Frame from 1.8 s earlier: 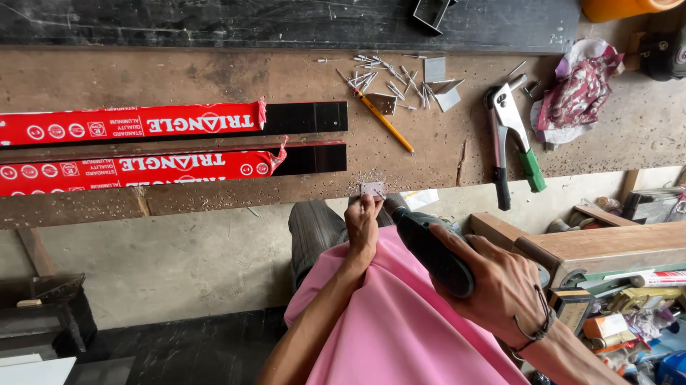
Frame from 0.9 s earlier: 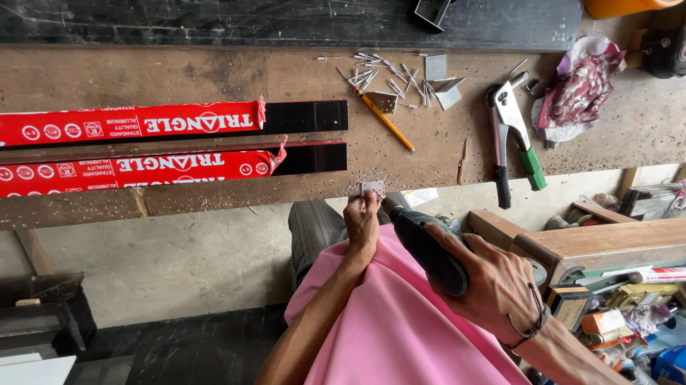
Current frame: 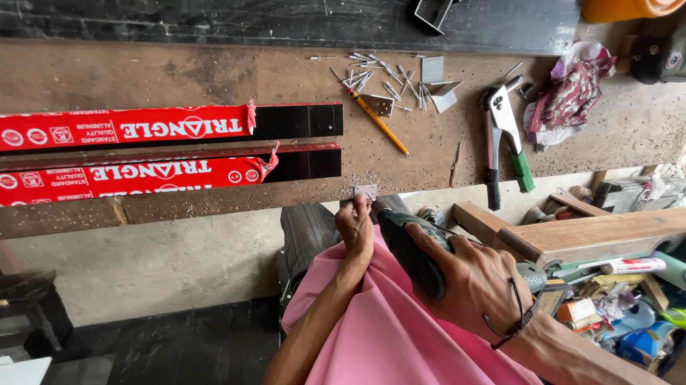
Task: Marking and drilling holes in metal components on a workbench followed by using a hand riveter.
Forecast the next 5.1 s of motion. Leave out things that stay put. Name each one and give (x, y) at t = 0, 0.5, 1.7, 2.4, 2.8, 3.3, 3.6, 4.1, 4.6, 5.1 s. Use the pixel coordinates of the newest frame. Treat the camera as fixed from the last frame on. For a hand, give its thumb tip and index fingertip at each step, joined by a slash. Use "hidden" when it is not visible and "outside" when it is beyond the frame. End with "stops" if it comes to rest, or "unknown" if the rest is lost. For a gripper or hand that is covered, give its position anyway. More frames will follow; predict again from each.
dark teal corded electric drill: (409, 248) (402, 247) (421, 254) (613, 288) (685, 159) (681, 119) (671, 124) (682, 134) stops
small drilled aluminum angle bracket: (366, 192) (365, 194) (368, 191) (337, 213) (292, 249) (236, 295) (268, 259) (333, 119) (336, 123) (326, 117)
left hand: (359, 192)/(371, 207) (359, 193)/(372, 210) (362, 193)/(373, 207) (335, 209)/(331, 207) unknown
right hand: (420, 279)/(411, 223) (418, 283)/(399, 227) (435, 282)/(416, 232) (578, 305)/(631, 278) (635, 160)/outside (635, 117)/outside (639, 121)/outside (540, 185)/(587, 179) (487, 200)/(522, 192) (596, 133)/(641, 136)

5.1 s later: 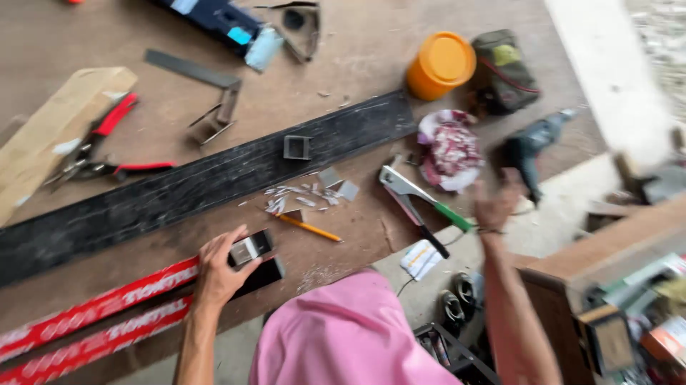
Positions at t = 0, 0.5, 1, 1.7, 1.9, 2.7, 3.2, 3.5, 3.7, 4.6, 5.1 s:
dark teal corded electric drill: (531, 144) (518, 221) (505, 306) (295, 322) (287, 313) (296, 310) (271, 305) (264, 303) (260, 301) (221, 293) (198, 282)
left hand: (261, 262)/(245, 229) (254, 261)/(244, 236) (234, 249)/(244, 243) (245, 274)/(239, 236) (226, 254)/(243, 258) (247, 266)/(239, 245) (240, 264)/(238, 238) stops

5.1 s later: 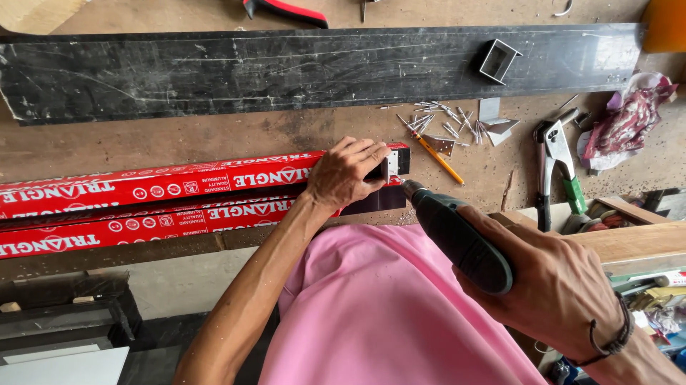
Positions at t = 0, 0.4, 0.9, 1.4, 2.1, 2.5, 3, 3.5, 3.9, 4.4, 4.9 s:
dark teal corded electric drill: (459, 237) (461, 235) (462, 235) (457, 237) (460, 235) (466, 227) (460, 239) (454, 242) (453, 245) stops
right hand: (471, 266)/(457, 207) (472, 268)/(462, 204) (474, 265)/(456, 203) (476, 270)/(454, 203) (475, 273)/(459, 200) (478, 260)/(461, 197) (473, 273)/(448, 214) (472, 279)/(444, 219) (470, 291)/(439, 226) (471, 280)/(436, 231) (476, 267)/(427, 237)

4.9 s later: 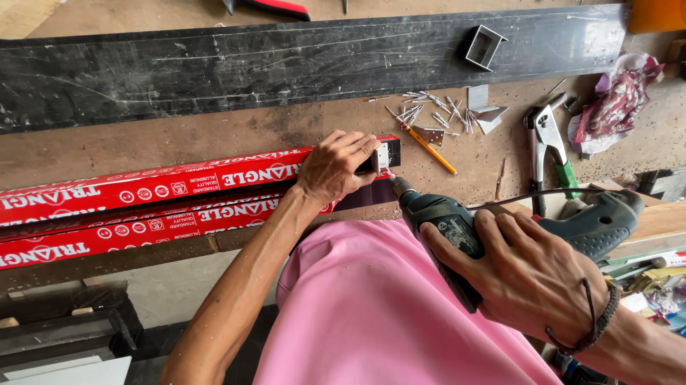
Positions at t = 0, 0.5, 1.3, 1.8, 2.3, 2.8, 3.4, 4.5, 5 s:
dark teal corded electric drill: (447, 237) (442, 228) (433, 231) (435, 233) (435, 226) (437, 222) (435, 215) (441, 232) outside
right hand: (473, 255)/(423, 226) (459, 265)/(432, 208) (444, 276)/(429, 208) (448, 276)/(438, 211) (442, 265)/(439, 196) (449, 254)/(444, 196) (446, 250)/(442, 188) (453, 276)/(455, 207) (642, 326)/outside

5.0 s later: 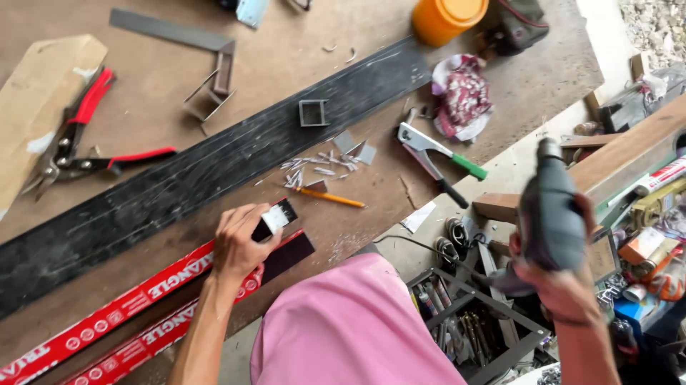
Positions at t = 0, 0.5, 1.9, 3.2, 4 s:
dark teal corded electric drill: (551, 214) (539, 96) (526, 106) stops
hand riveter with green and black handles: (432, 156) (432, 156) (406, 193) (358, 220) (342, 232)
silver blind rivet: hidden hidden (392, 138) (298, 205) (286, 218)
left hand: (277, 226)/(268, 208) (302, 230)/(266, 193) (398, 140)/(379, 118) (286, 243)/(257, 199) (278, 231)/(265, 206)
right hand: (517, 271)/(580, 196) (505, 107)/(548, 75) (422, 197)/(380, 210) (353, 244)/(376, 239) (333, 251)/(358, 248)

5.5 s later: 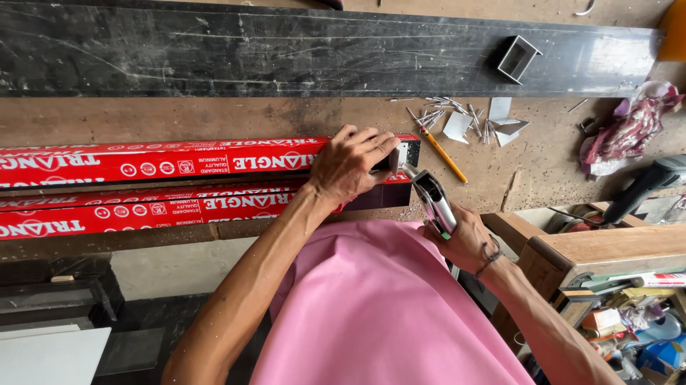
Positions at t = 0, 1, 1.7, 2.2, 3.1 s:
right hand: (425, 230)/(439, 219) (427, 217)/(448, 210) (428, 230)/(445, 208) (425, 213)/(444, 206) (429, 211)/(440, 210)

